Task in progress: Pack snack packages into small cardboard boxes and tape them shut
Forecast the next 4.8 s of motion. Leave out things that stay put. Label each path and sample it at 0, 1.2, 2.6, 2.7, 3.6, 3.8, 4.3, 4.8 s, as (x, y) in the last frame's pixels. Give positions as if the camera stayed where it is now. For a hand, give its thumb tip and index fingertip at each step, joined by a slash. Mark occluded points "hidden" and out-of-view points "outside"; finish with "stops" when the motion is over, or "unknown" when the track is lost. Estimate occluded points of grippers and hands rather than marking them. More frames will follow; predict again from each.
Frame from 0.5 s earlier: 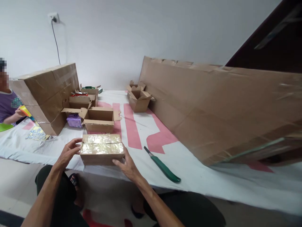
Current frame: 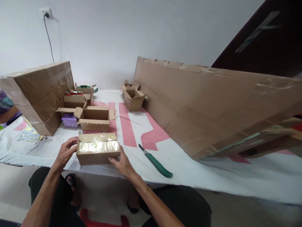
green-handled knife: (156, 163) (100, 139) (96, 135) (97, 134) (124, 135) (147, 131) (146, 156) (153, 160)
left hand: (81, 146)/(81, 143) (84, 147)/(86, 139) (85, 147)/(85, 139) (85, 147)/(86, 139) (81, 146)/(82, 140) (84, 148)/(84, 139) (84, 148)/(84, 136) (83, 155)/(83, 131)

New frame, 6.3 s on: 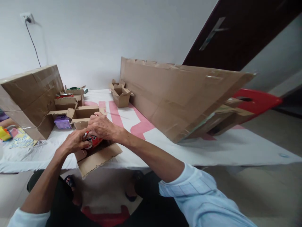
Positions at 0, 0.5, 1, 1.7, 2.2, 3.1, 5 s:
red snack package: (93, 139) (86, 115) (88, 115) (87, 117) (87, 113) (58, 125) hidden
small open cardboard box: (86, 116) (86, 116) (86, 116) (86, 116) (86, 116) (86, 117) (60, 123)
left hand: (91, 144)/(91, 135) (88, 123)/(84, 119) (85, 125)/(83, 121) (84, 127)/(85, 121) (84, 125)/(83, 118) (62, 134)/(59, 132) unknown
right hand: (88, 131)/(89, 132) (91, 118)/(90, 118) (92, 117)/(90, 117) (92, 117)/(91, 117) (93, 114)/(91, 113) (94, 120)/(94, 109) (74, 130)/(77, 130)

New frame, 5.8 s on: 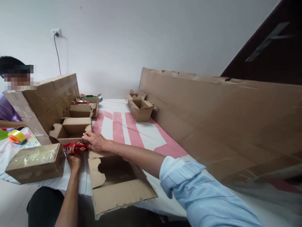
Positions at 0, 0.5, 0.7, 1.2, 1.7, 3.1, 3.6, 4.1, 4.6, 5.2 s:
small taped cardboard box: (118, 178) (119, 179) (119, 179) (124, 180) (139, 179) (109, 137) (107, 136) (108, 133) stops
red snack package: hidden (82, 146) (86, 154) (80, 150) (79, 141) (80, 132) (82, 139) (103, 54) stops
small open cardboard box: (74, 131) (106, 135) stops
right hand: (88, 146)/(82, 139) (97, 158)/(97, 155) (93, 155)/(94, 157) (109, 160)/(106, 149) (144, 160)/(133, 157) (115, 127)/(115, 128) (118, 123)/(117, 121) (132, 155)/(128, 156) (125, 165)/(125, 170) (125, 164)/(124, 170)

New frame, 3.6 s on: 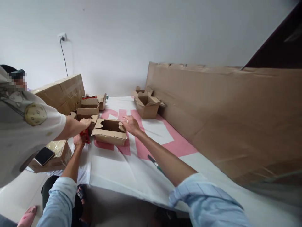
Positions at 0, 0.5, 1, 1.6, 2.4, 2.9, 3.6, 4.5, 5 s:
red snack package: (85, 134) (101, 57) (101, 57) (101, 57) (101, 57) (101, 57) (101, 57) (101, 57) (115, 160)
right hand: (121, 120)/(120, 118) (133, 150)/(130, 151) (128, 159)/(128, 165) (128, 159)/(128, 164) (128, 159)/(127, 164) (129, 159)/(127, 164) (128, 158)/(126, 162) (126, 153)/(126, 145) (134, 155)/(122, 156)

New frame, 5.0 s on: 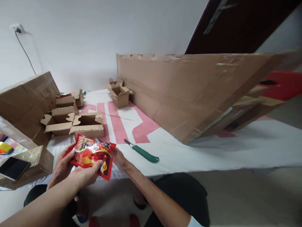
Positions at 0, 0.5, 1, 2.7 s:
red snack package: (93, 155) (88, 147) (88, 154) (62, 128)
right hand: (108, 145)/(100, 149) (112, 146)/(99, 149) (105, 147)/(102, 150) (98, 137)/(100, 118)

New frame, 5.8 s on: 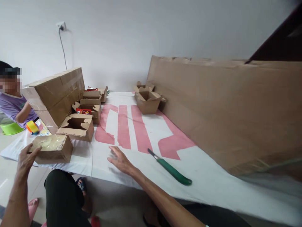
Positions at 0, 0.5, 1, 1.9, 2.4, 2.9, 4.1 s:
green-handled knife: (171, 169) (171, 169) (164, 164) (139, 154) (120, 138) (116, 136) (113, 135)
small taped cardboard box: (51, 149) (103, 148) (109, 146) (113, 149) (114, 150) stops
left hand: (39, 147)/(33, 146) (87, 149)/(84, 144) (91, 141)/(91, 138) (97, 147)/(95, 144) (97, 146)/(97, 141) stops
right hand: (108, 159)/(106, 147) (120, 165)/(124, 146) (156, 163)/(155, 158) (138, 150)/(136, 152) (125, 138)/(125, 141) (118, 136)/(116, 138) (111, 134)/(114, 135)

